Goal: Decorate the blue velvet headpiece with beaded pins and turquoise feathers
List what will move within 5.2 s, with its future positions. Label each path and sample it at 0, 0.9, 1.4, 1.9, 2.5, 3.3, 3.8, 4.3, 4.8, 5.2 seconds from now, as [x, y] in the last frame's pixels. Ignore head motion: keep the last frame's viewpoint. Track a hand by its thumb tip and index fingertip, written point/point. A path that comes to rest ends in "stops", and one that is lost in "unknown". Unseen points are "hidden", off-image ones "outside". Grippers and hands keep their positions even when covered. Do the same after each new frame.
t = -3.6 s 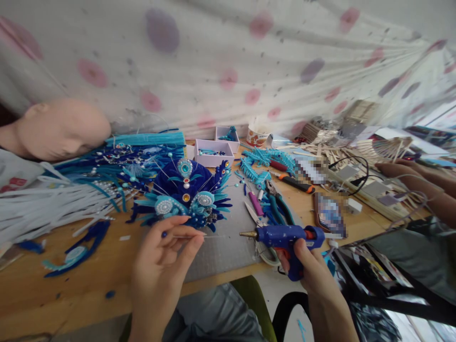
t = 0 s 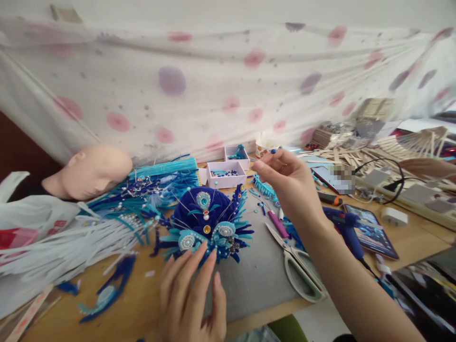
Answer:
beaded pin: [259, 161] [226, 185] [223, 186] [223, 192] [221, 190] [219, 198] [219, 199] [216, 201] [221, 196] [227, 195]
left hand: [209, 271]/[216, 256] [221, 265]/[229, 252] [218, 264]/[229, 251] stops
right hand: [254, 162]/[264, 166] [223, 180]/[233, 181] [217, 186]/[229, 185] [218, 192]/[231, 188] [219, 192]/[229, 187] [216, 200]/[223, 191] [219, 202]/[223, 190] [213, 201]/[220, 192] [220, 197]/[222, 192] [227, 194]/[228, 195]

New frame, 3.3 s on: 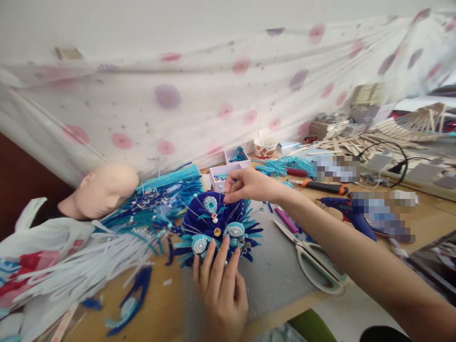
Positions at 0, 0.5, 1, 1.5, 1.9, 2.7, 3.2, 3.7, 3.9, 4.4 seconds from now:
left hand: [228, 266]/[241, 252] [229, 267]/[242, 251] [229, 267]/[241, 252] [230, 268]/[241, 252] [230, 268]/[241, 252] [222, 283]/[238, 271] [191, 206]/[181, 189] [192, 213]/[186, 199] [193, 214]/[186, 199] [192, 215]/[181, 197]
right hand: [223, 203]/[228, 194] [226, 204]/[228, 193] [220, 204]/[225, 194] [226, 199]/[227, 195] [232, 196]/[233, 197] [226, 190]/[225, 190] [226, 190]/[228, 199] [227, 207]/[223, 201] [225, 205]/[223, 200] [227, 209]/[222, 199]

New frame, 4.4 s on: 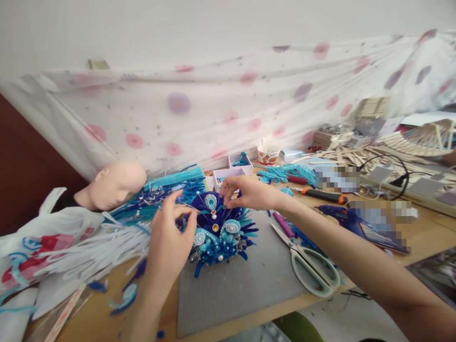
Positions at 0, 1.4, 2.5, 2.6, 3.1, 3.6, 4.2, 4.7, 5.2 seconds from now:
left hand: [193, 210]/[185, 193] [196, 205]/[184, 200] [194, 200]/[187, 193] [192, 198]/[188, 196] [189, 199]/[189, 197] [100, 185]/[99, 175] [83, 190]/[104, 177] [204, 248]/[204, 224] [205, 278]/[200, 270]
right hand: [226, 207]/[222, 198] [224, 212]/[225, 200] [227, 199]/[224, 189] [227, 192]/[229, 189] [226, 185]/[230, 188] [271, 135]/[268, 142] [271, 150]/[267, 139] [291, 220]/[288, 202] [248, 267]/[252, 245]

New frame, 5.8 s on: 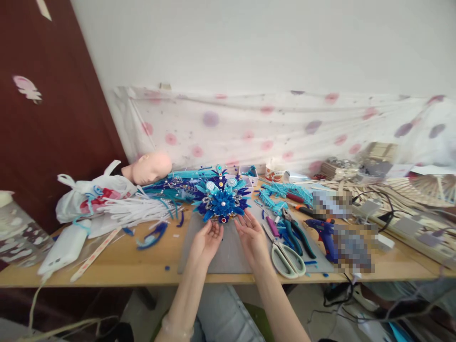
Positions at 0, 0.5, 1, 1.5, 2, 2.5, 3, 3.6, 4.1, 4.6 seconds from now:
blue velvet headpiece: [222, 196] [216, 189] [217, 190] [221, 191] [223, 197] [235, 191] [240, 188] [241, 190] [237, 194] [229, 205]
left hand: [204, 217]/[208, 216] [203, 204]/[208, 201] [204, 205]/[209, 203] [209, 209]/[211, 202] [211, 214]/[211, 209] [222, 201]/[225, 201] [236, 250]/[229, 232] [230, 248]/[218, 231] [226, 256]/[222, 238] [206, 250]/[206, 238]
right hand: [239, 226]/[244, 212] [233, 225]/[238, 216] [244, 219]/[248, 216] [238, 218]/[240, 215] [241, 212]/[240, 214] [240, 212]/[243, 207] [245, 211]/[248, 203] [246, 213]/[248, 203] [241, 218]/[246, 210] [243, 233]/[246, 221]

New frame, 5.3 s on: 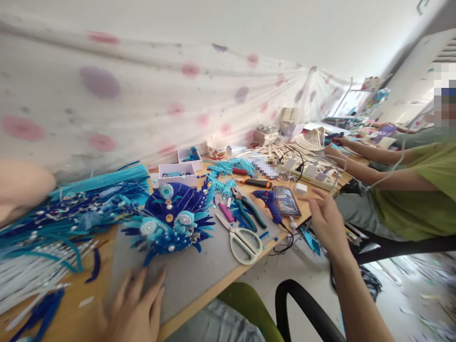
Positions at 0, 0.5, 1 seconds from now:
right hand: [305, 199]/[301, 192] [290, 191]/[292, 178] [239, 247]/[233, 244]

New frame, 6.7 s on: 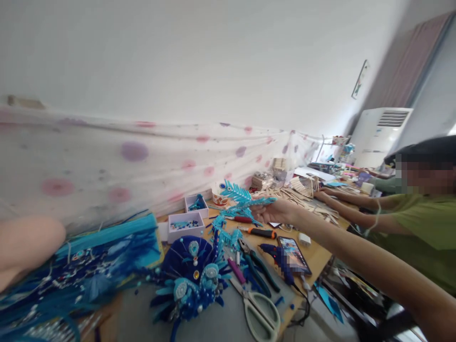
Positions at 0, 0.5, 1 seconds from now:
turquoise beaded feather pieces: [242, 199] outside outside
right hand: [245, 198]/[248, 205] outside outside

